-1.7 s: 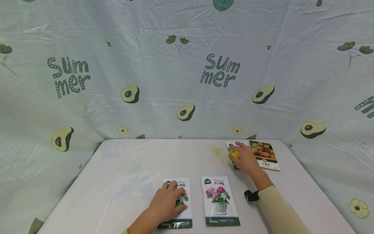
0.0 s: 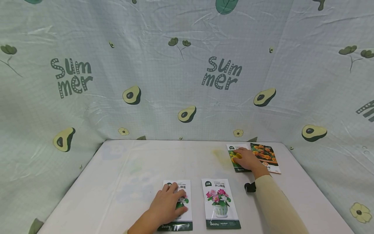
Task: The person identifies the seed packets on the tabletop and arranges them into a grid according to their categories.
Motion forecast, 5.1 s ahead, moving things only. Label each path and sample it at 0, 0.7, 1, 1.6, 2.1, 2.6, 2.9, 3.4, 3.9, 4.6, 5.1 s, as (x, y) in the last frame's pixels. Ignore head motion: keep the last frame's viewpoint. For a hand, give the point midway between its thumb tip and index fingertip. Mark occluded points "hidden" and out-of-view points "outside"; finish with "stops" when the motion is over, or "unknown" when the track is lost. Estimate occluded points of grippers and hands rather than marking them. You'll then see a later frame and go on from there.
yellow sunflower seed packet: (241, 157) (241, 158) (240, 158) (239, 158) (238, 158) (235, 158) (234, 158) (232, 159) (230, 159) (226, 158) (224, 158)
right hand: (230, 155) (230, 155) (230, 156) (228, 156) (227, 155) (225, 155) (223, 156) (221, 156) (218, 156) (215, 156) (212, 156)

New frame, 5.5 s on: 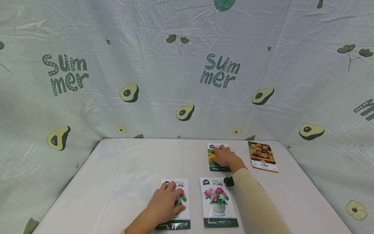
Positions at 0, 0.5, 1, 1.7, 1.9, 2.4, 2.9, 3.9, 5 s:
yellow sunflower seed packet: (219, 157) (216, 157) (213, 157) (208, 157) (207, 157) (205, 157) (202, 157) (197, 157) (190, 158)
right hand: (208, 155) (205, 155) (202, 155) (198, 155) (197, 155) (195, 155) (193, 155) (186, 156) (180, 157)

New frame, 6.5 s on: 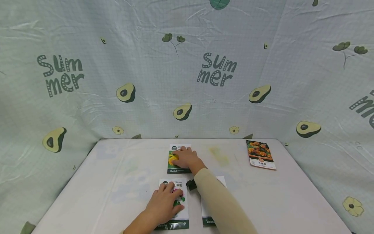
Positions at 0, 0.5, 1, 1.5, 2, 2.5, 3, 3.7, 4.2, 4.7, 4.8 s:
right hand: (170, 157) (167, 157) (165, 157) (164, 157) (164, 157) (164, 157) (164, 158) (164, 158) (165, 155) (180, 143) (184, 142)

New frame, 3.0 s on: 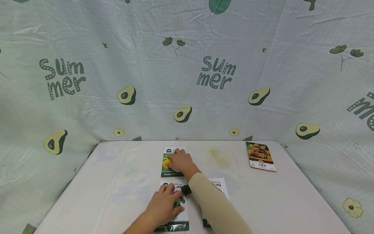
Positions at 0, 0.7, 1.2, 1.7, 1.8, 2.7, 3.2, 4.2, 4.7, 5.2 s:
right hand: (164, 160) (164, 160) (166, 157) (181, 146) (185, 144) (215, 151) (236, 150) (249, 151) stops

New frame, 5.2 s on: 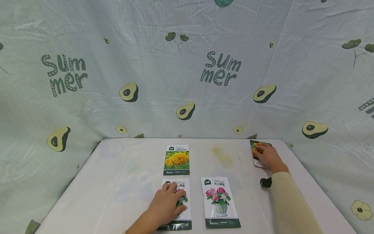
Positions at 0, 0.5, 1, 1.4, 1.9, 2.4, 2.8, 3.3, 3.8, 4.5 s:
orange marigold seed packet: (265, 154) (265, 154) (265, 155) (263, 156) (262, 157) (261, 157) (259, 158) (257, 158) (255, 159) (250, 160)
right hand: (253, 150) (252, 150) (252, 151) (250, 151) (249, 153) (248, 154) (247, 154) (245, 155) (243, 155) (238, 156)

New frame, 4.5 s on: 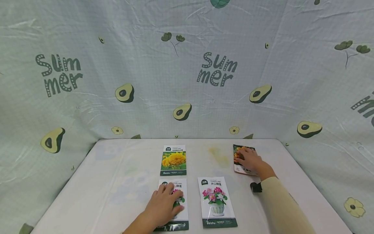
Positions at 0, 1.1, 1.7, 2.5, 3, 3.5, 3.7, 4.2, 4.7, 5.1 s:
orange marigold seed packet: (246, 159) (237, 159) (233, 159) (228, 158) (225, 157) (222, 157) (221, 157) (218, 157) (216, 157) (214, 157)
right hand: (234, 156) (226, 156) unknown

